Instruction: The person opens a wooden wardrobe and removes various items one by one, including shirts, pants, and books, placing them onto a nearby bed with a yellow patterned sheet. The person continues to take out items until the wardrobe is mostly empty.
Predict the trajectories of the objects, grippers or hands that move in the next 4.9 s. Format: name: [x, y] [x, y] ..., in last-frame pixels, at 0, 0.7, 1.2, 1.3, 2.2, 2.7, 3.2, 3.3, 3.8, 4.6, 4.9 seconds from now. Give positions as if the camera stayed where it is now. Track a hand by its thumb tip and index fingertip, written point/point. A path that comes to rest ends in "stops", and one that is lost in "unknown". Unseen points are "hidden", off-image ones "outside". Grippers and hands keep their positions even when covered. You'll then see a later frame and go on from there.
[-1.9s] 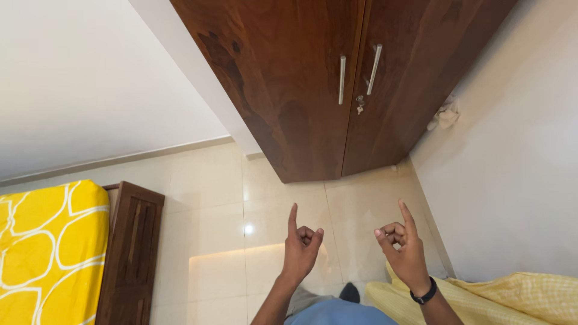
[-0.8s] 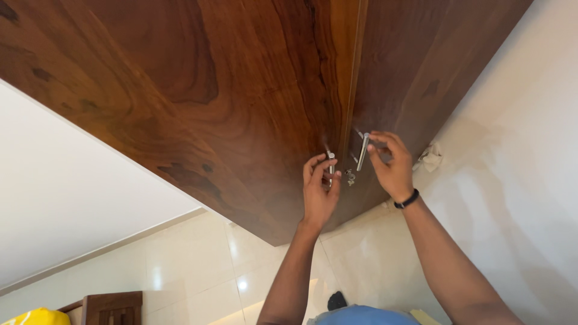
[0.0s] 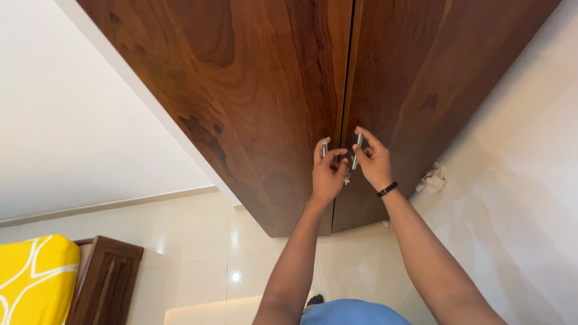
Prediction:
left-hinged wooden wardrobe door: [257, 99] [262, 117] [228, 124] [206, 137] [119, 185] [90, 189] [60, 194] stops
right-hinged wooden wardrobe door with key: [429, 95] [418, 104] [431, 131] [427, 151] [423, 169] [421, 174] [388, 164] stops
left hand: [344, 162]/[343, 152] [339, 162]/[337, 159] [302, 203]/[284, 196] [293, 205]/[277, 204] [173, 251]/[146, 260] [158, 247]/[100, 260] [232, 222]/[206, 205] [233, 222]/[208, 205] [238, 222]/[216, 205] [252, 192]/[236, 178] [246, 183]/[245, 180]
right hand: [355, 147]/[358, 127] [353, 154]/[361, 132] [376, 189]/[409, 173] [397, 195]/[438, 186] unknown

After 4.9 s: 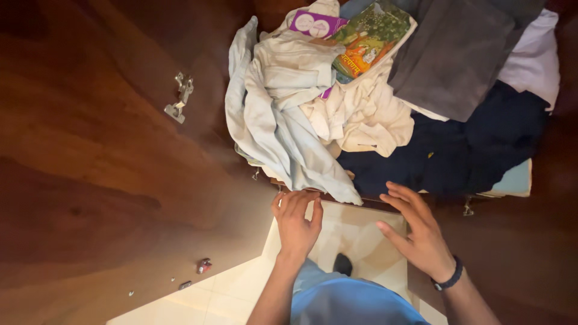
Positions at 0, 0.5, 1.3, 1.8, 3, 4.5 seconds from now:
pale blue trousers: [278, 116] [278, 116] [273, 149] [283, 177] outside outside
dark gray trousers: [456, 54] [456, 54] [435, 73] [459, 90] hidden hidden
left hand: [318, 200]/[317, 196] [306, 171]/[305, 166] [270, 134]/[263, 127] [300, 158]/[295, 148] outside outside
right hand: [381, 227]/[383, 198] [403, 156]/[411, 134] [457, 86]/[459, 78] [400, 180]/[403, 165] outside outside

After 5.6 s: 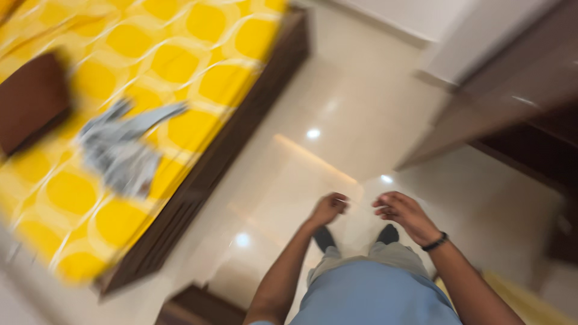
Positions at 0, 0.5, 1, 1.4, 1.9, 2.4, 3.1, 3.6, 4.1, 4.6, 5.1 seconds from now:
dark gray trousers: hidden outside outside outside outside outside outside outside outside outside [555, 88]
left hand: [348, 204]/[348, 199] [471, 226]/[474, 221] [550, 191]/[544, 187] outside outside outside outside outside outside outside outside/[562, 76]
right hand: [388, 198]/[380, 201] [528, 223]/[512, 222] outside outside outside outside outside outside outside outside outside

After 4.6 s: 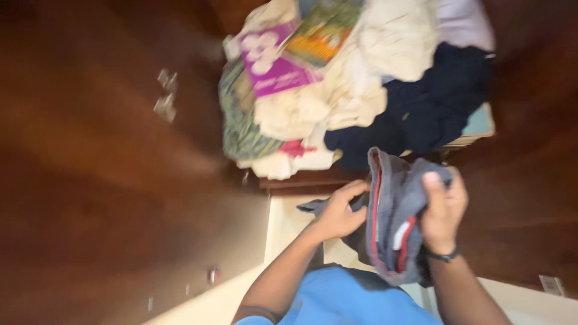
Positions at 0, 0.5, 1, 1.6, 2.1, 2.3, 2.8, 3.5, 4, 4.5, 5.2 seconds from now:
dark gray trousers: [397, 217] [290, 241] [237, 311] outside stops
navy blue garment: [424, 108] [424, 108] [424, 108] [424, 108] [424, 108] [424, 108] [424, 108] [424, 108] [335, 96] [373, 168] [255, 298]
left hand: [369, 206]/[373, 189] [283, 270]/[267, 252] outside outside outside/[237, 314] [252, 312]/[253, 299] [345, 261]/[348, 250] [327, 171]/[329, 165] [306, 161]/[309, 154] [367, 195]/[338, 145] [262, 315]/[260, 268]
right hand: [430, 175]/[428, 172] [276, 244]/[279, 241] outside outside outside [254, 317]/[251, 309] [377, 258]/[372, 251] [348, 147]/[361, 115] [336, 100]/[347, 92] [407, 170]/[406, 164] [279, 274]/[273, 268]

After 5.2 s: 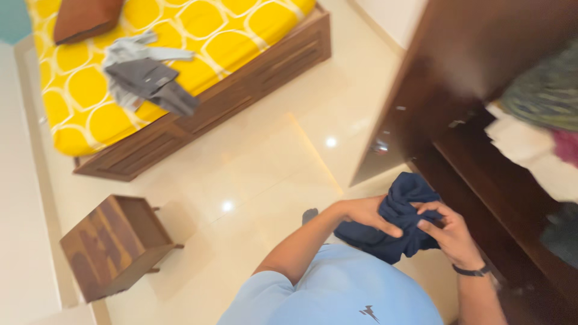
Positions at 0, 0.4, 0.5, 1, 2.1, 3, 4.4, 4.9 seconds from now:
navy blue garment: [397, 218] [321, 192] [297, 171] [181, 46] stops
cream long-sleeved shirt: outside outside outside outside outside outside outside [464, 195]
left hand: [399, 236]/[416, 205] [319, 185]/[318, 178] [295, 158]/[294, 154] [263, 125]/[266, 118] [418, 233]/[418, 228] [500, 179]/[507, 177] [573, 175]/outside [442, 173]/[430, 180]
right hand: [418, 224]/[419, 216] [339, 185]/[341, 175] [328, 179]/[330, 172] [317, 174]/[317, 170] [460, 247]/[461, 240] outside outside [543, 232]/[567, 242]

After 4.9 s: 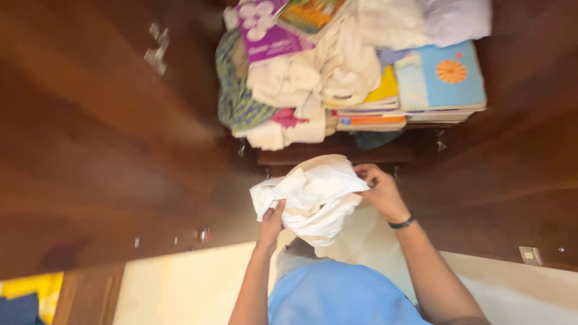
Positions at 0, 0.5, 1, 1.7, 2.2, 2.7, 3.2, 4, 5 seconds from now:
cream long-sleeved shirt: [309, 199] [255, 273] [222, 300] outside outside outside hidden hidden hidden
folded white garment: [393, 23] [393, 23] [393, 23] [393, 23] [393, 23] [393, 23] [393, 23] [346, 6] [447, 214]
left hand: [282, 200]/[286, 205] [231, 278]/[224, 270] [222, 303]/[205, 285] [108, 308]/[108, 298] [246, 303]/[245, 293] [267, 270]/[267, 261] [320, 213]/[319, 205] [339, 51]/[340, 44] [351, 180]/[355, 171]
right hand: [353, 190]/[365, 187] [266, 255]/[274, 253] [207, 290]/[207, 288] [187, 306]/[188, 311] [223, 280]/[223, 284] [281, 250]/[279, 252] [364, 212]/[357, 213] [377, 150]/[372, 150] [463, 202]/[424, 172]

